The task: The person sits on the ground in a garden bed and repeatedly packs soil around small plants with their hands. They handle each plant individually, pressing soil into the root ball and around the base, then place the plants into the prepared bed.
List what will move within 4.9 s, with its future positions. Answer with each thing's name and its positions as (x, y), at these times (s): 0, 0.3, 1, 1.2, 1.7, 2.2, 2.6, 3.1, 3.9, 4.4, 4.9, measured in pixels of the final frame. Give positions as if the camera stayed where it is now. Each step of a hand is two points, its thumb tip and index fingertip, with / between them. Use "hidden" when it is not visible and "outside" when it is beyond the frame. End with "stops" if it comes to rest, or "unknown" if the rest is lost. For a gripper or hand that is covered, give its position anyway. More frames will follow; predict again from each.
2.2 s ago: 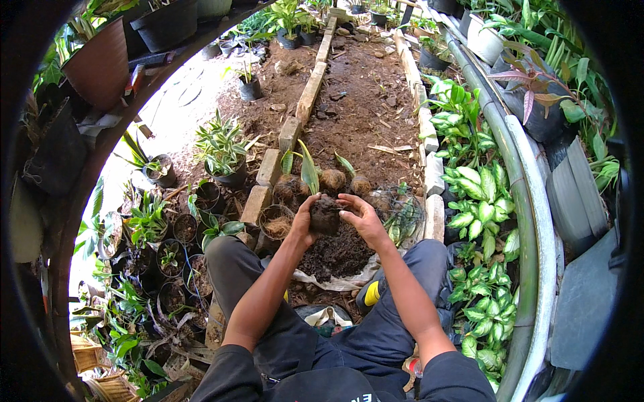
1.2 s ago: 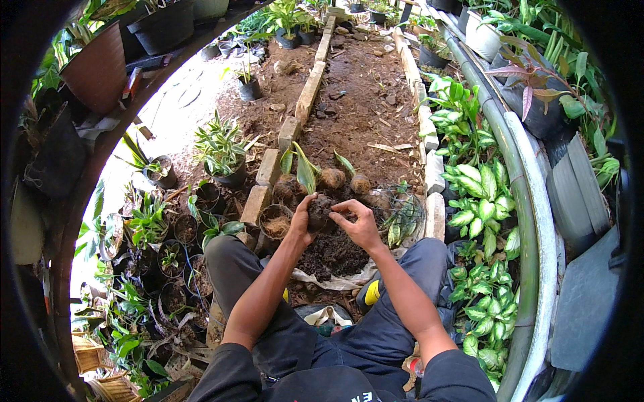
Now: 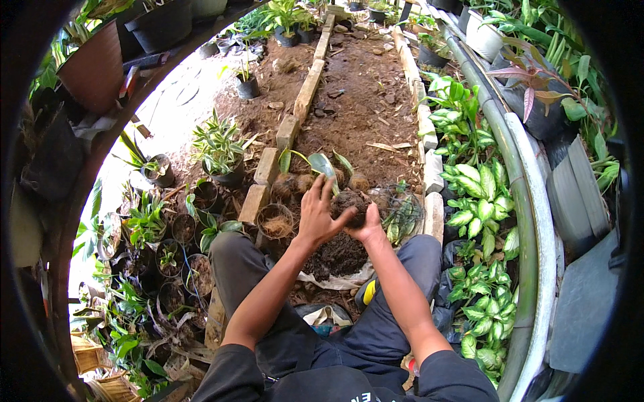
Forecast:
left hand: (354, 211)/(332, 176) (362, 221)/(360, 201) (361, 216)/(360, 207) (362, 218)/(360, 210) (364, 220)/(363, 210) (364, 219)/(360, 204) (363, 221)/(358, 208) (361, 217)/(358, 205) (367, 219)/(365, 207) (361, 221)/(359, 210) (370, 224)/(366, 207)
right hand: (360, 192)/(347, 189) (351, 197)/(337, 196) (357, 198)/(350, 200) (353, 197)/(343, 200) (356, 198)/(349, 202) (357, 197)/(349, 200) (355, 198)/(349, 201) (359, 200)/(353, 203) (365, 202)/(355, 201) (356, 205)/(349, 204) (359, 201)/(350, 201)

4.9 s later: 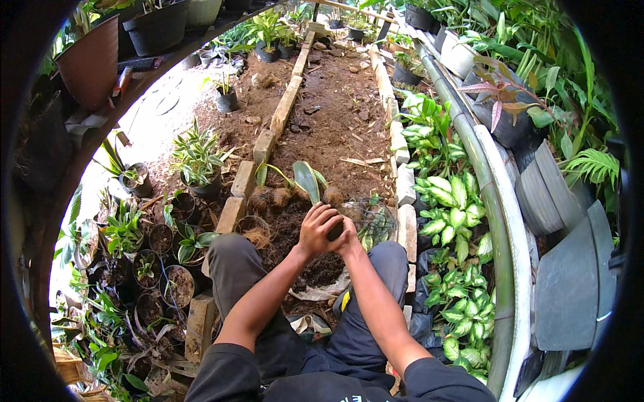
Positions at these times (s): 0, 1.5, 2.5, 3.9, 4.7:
left hand: (347, 232)/(343, 216) (317, 188)/(324, 202) (341, 219)/(341, 211) (343, 226)/(344, 217) (344, 228)/(342, 218)
right hand: (335, 212)/(327, 212) (338, 195)/(317, 204) (337, 206)/(331, 206) stops

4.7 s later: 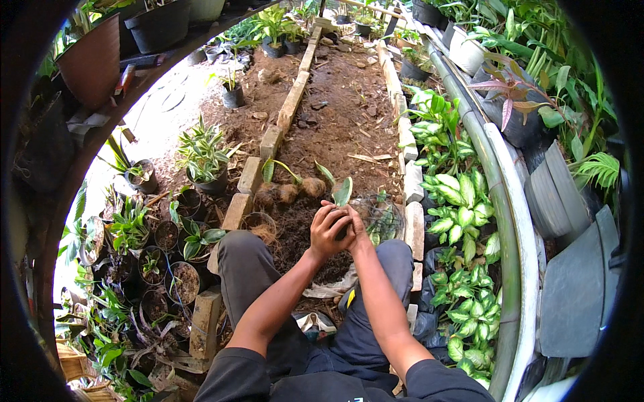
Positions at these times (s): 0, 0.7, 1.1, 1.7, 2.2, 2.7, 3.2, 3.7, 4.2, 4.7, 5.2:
soil ball with snake plant leaf: (339, 225) (338, 225) (339, 222) (342, 217) (331, 216) (336, 217) (335, 213) (321, 208) (342, 213) (331, 216) (319, 216)
left hand: (351, 227)/(349, 216) (348, 225)/(347, 214) (347, 220)/(349, 207) (352, 215)/(347, 194) (305, 193)/(317, 190) (315, 194)/(323, 192) (320, 188)/(338, 198) (311, 190)/(325, 190) (334, 194)/(335, 195) (340, 203)/(333, 202) (318, 200)/(319, 201)
right hand: (341, 201)/(330, 202) (343, 204)/(335, 204) (347, 203)/(335, 202) (354, 198)/(340, 196) (346, 197)/(330, 197) (338, 201)/(328, 197) (350, 194)/(338, 192) (366, 197)/(346, 190) (354, 198)/(342, 195) (353, 202)/(340, 197) (351, 197)/(334, 189)

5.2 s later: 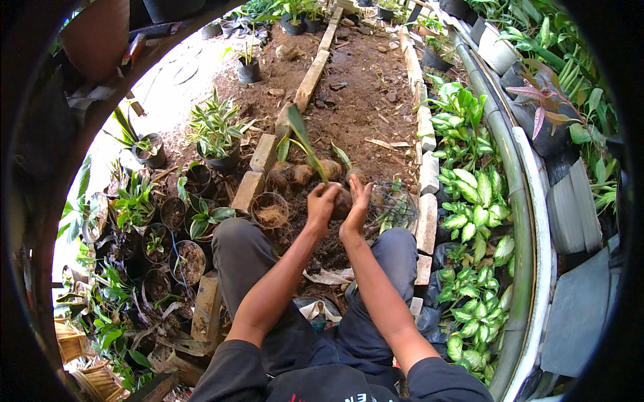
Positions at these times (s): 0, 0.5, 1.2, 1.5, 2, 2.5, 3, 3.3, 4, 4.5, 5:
soil ball with snake plant leaf: (337, 202) (292, 180) (281, 182) (286, 182) (289, 182) (295, 182) (294, 182) (293, 182) (288, 180) (301, 184) (316, 197)
handful of dark soil: hidden hidden hidden hidden hidden hidden (313, 253) (317, 250) (328, 218) (359, 203) (360, 204)
left hand: (337, 186)/(338, 186) (277, 163)/(288, 162) (267, 166)/(279, 163) (271, 164)/(284, 163) (273, 165)/(288, 165) (278, 165)/(291, 165) (277, 164)/(291, 164) (277, 165)/(290, 164) (274, 163)/(284, 162) (290, 164)/(300, 166) (296, 162)/(322, 177)
right hand: (373, 185)/(355, 175) (341, 201)/(338, 205) (331, 249)/(336, 241) (323, 247)/(329, 233) (305, 252)/(322, 231) (306, 252)/(313, 234) (314, 256)/(317, 247) (317, 241)/(314, 243) (335, 207)/(325, 208) (364, 187)/(357, 192) (371, 190)/(364, 190)

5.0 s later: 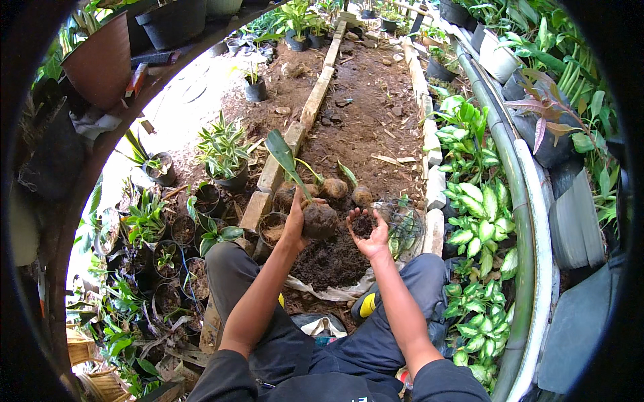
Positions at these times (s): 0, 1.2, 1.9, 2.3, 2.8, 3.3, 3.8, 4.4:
soil ball with snake plant leaf: (318, 220) (317, 223) (319, 224) (324, 224) (336, 236) stops
left hand: (298, 186)/(324, 200) (299, 190)/(322, 204) (302, 191)/(323, 203) (311, 193)/(331, 207) (330, 198)/(348, 219) (324, 194)/(343, 213) (329, 202)/(338, 218) (335, 209)/(336, 221)
right hand: (374, 210)/(366, 211) (361, 209)/(355, 205) (366, 207)/(357, 205) (368, 209)/(363, 205) (363, 208)/(358, 205) (366, 204)/(355, 203) (367, 206)/(352, 205) (339, 218)/(337, 216)

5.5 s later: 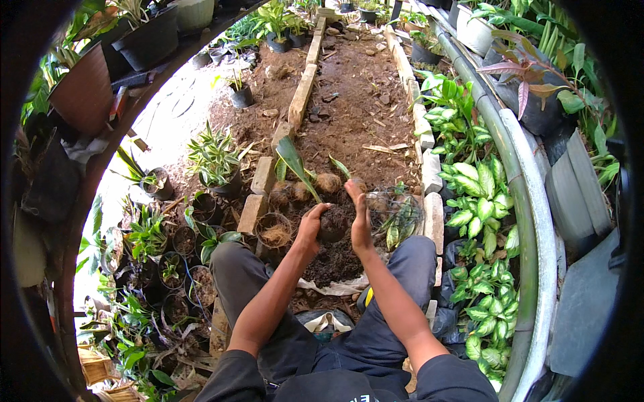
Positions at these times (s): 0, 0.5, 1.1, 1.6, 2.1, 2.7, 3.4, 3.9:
soil ball with snake plant leaf: (333, 223) (335, 225) (341, 225) (339, 233) (339, 234) (347, 221) (335, 217) (336, 216)
left hand: (325, 206)/(332, 206) (322, 196)/(326, 202) (357, 230)/(355, 212) (350, 232)/(348, 222) (352, 233)/(350, 223) (356, 211)/(329, 189) (342, 206)/(336, 202) (343, 205)/(339, 199)
right hand: (360, 197)/(347, 182) (346, 202)/(332, 202) (348, 210)/(336, 208) (343, 216)/(334, 218) (339, 211)/(329, 215) (362, 206)/(351, 205) (352, 205)/(341, 202) (353, 208)/(346, 194)

